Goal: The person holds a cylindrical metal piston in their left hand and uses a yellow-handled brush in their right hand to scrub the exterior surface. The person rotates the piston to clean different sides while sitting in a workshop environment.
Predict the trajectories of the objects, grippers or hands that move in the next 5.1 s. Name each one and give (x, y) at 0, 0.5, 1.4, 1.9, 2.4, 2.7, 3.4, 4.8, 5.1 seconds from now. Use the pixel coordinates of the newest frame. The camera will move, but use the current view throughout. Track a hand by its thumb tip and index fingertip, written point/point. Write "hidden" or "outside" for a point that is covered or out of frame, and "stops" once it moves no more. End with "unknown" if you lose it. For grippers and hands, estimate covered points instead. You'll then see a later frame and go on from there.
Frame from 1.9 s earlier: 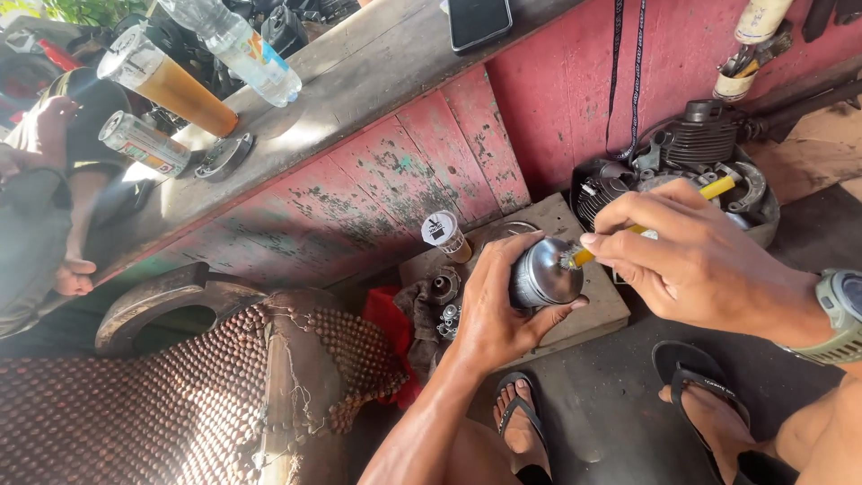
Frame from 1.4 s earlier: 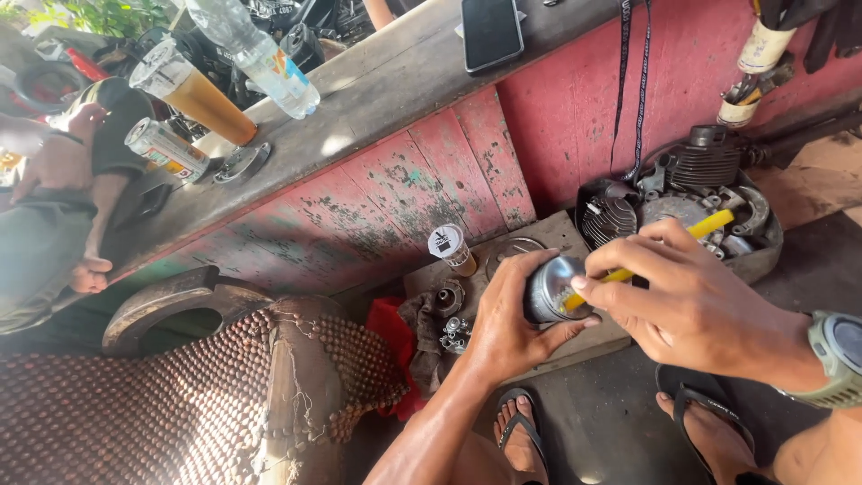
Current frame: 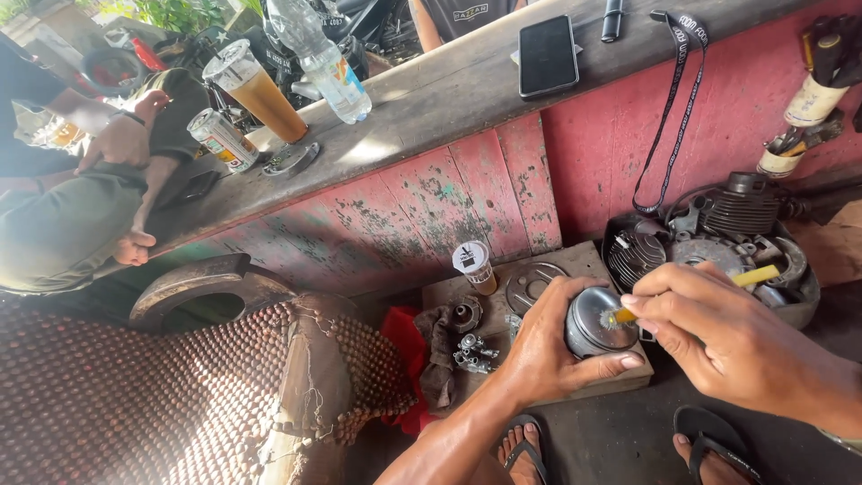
silver metal piston: (599, 323) (592, 315) (577, 307) (575, 306) (579, 306) (583, 306) (592, 306) (580, 310) (583, 314)
yellow-handled brush: (692, 295) (694, 281) (673, 292) (675, 294) (674, 309) (684, 313) (698, 315) (680, 324) (689, 312)
left hand: (632, 369)/(601, 289) (626, 349)/(596, 280) (552, 288)/(585, 270) (547, 284)/(583, 268) (537, 282)/(591, 266) (552, 281)/(593, 268) (558, 277)/(611, 277) (544, 274)/(596, 266) (547, 277)/(598, 270)
right hand: (652, 322)/(637, 316) (650, 302)/(641, 290) (625, 315)/(614, 304) (628, 310)/(617, 301) (618, 332)/(603, 318) (625, 337)/(609, 321) (634, 339)/(615, 321) (617, 344)/(603, 328) (623, 326)/(617, 313)

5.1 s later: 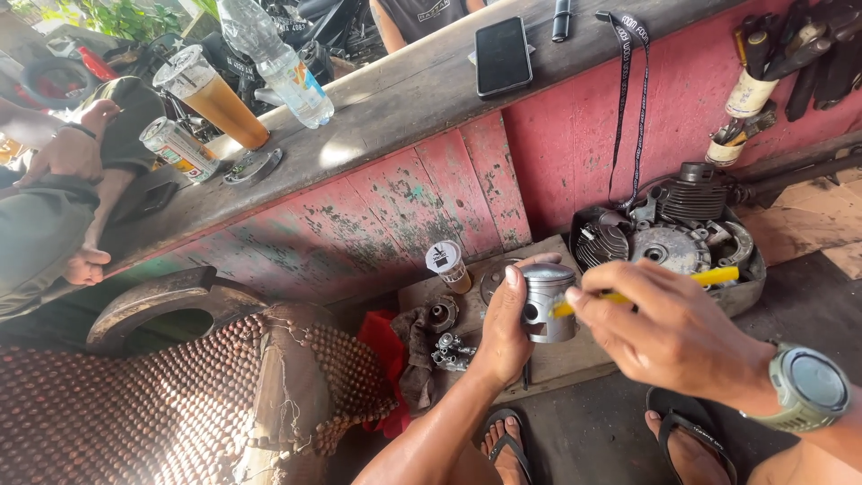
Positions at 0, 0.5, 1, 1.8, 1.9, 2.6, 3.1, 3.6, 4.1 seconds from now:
yellow-handled brush: (642, 294) (628, 313) (650, 285) (645, 296) (634, 314) (628, 313) (620, 305) (647, 297) (654, 299)
right hand: (584, 312)/(578, 299) (578, 335)/(566, 327) (598, 300)/(586, 292) (591, 311)/(586, 307) (581, 337)/(579, 332) (584, 329)/(562, 318) (575, 329)/(568, 325) (600, 312)/(582, 302) (605, 317)/(585, 304)

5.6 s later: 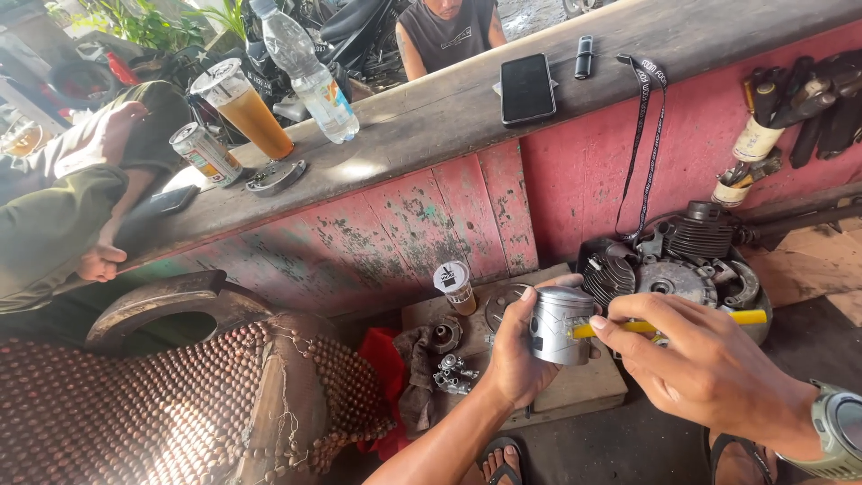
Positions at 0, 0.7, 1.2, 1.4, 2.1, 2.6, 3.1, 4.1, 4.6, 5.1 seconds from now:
yellow-handled brush: (665, 325) (682, 325) (671, 344) (668, 341) (656, 346) (675, 321) (667, 333) (682, 319) (684, 317) (670, 338)
left hand: (532, 289)/(581, 279) (547, 293)/(597, 282) (551, 293)/(590, 277) (551, 292)/(591, 276) (554, 298)/(578, 274) (553, 291)/(589, 278) (555, 293)/(587, 273) stops
right hand: (622, 335)/(602, 324) (641, 334)/(621, 320) (625, 355)/(611, 345) (626, 352)/(607, 342) (615, 362)/(596, 348) (630, 328)/(616, 318) (622, 340)/(610, 336) (635, 329)/(615, 318) (638, 328)/(618, 313) (625, 352)/(603, 339)

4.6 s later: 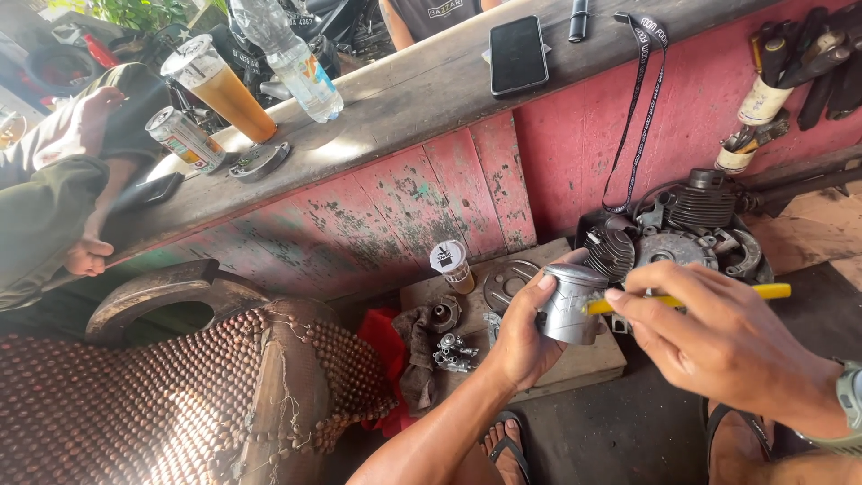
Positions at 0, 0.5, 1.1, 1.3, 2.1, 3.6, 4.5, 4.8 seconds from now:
yellow-handled brush: (684, 299) (669, 321) (684, 301) (664, 326) (664, 322) (665, 322) (689, 302) (687, 304)
right hand: (636, 311)/(616, 296) (623, 336)/(599, 324) (638, 309)/(619, 300) (619, 342)/(598, 331) (618, 339)/(596, 323) (623, 341)/(596, 326) (640, 310)/(617, 296) (636, 313)/(615, 301)

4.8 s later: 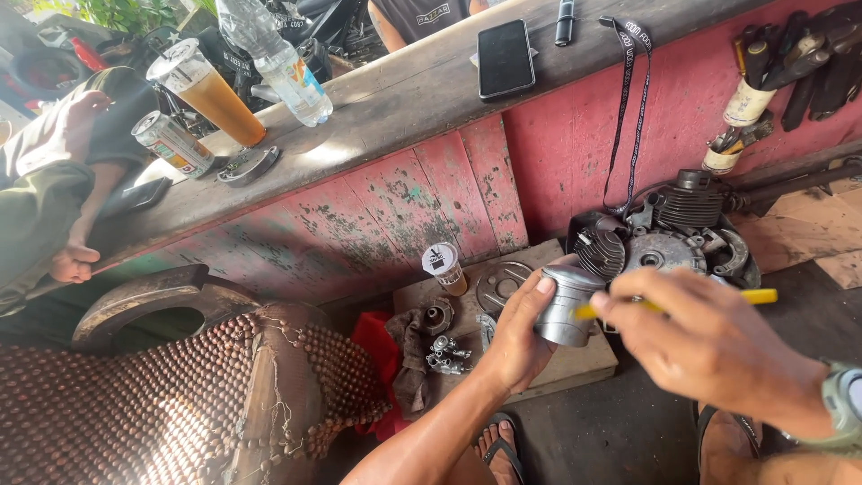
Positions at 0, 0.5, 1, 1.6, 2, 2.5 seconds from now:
yellow-handled brush: (672, 304) (660, 320) (644, 331) (659, 311) (661, 307) (645, 329)
left hand: (550, 281)/(578, 258) (541, 277)/(570, 260) (533, 271)/(561, 260) (542, 282)/(561, 275) (538, 274)/(565, 274) (535, 271)/(570, 269)
right hand: (623, 315)/(602, 303) (612, 328)/(597, 319) (600, 348)/(575, 336) (612, 317)/(593, 307) (617, 314)/(592, 305) (605, 343)/(576, 335)

